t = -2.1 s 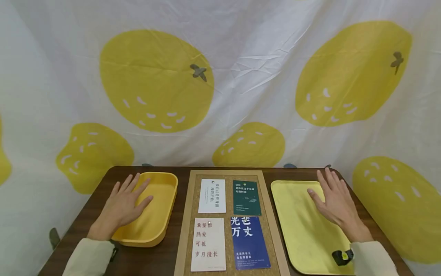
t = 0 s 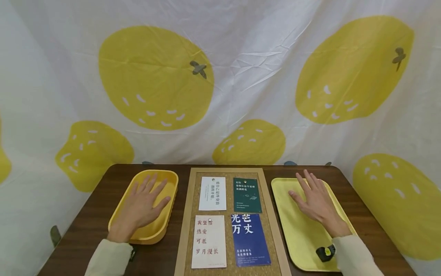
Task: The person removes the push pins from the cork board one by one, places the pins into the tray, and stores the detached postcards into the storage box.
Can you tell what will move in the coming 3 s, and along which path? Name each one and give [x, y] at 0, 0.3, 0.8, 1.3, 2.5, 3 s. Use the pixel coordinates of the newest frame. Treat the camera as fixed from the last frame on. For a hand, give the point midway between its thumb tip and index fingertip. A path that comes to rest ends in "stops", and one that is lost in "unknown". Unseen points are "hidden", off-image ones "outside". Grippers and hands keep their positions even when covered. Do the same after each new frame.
right hand: [292, 180] [285, 179] [281, 179] [277, 178] [262, 178] [255, 179]

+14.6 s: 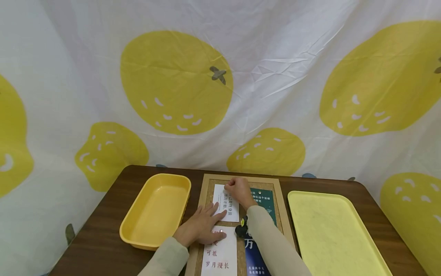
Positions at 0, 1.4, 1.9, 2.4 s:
right hand: [228, 185] [232, 181] [236, 181] unknown

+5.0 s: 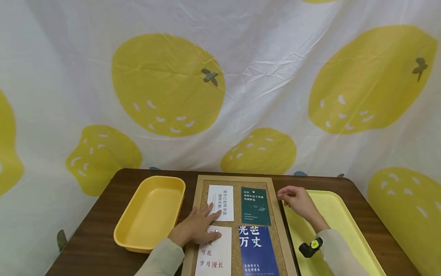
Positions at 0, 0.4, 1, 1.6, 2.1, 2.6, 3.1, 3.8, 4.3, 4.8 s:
dark metal push pin: hidden [287, 198] [296, 202] [301, 206] stops

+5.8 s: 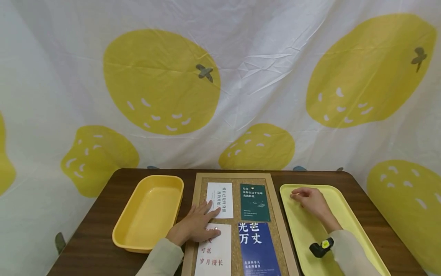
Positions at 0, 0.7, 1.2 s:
right hand: [290, 191] [271, 189] [260, 189]

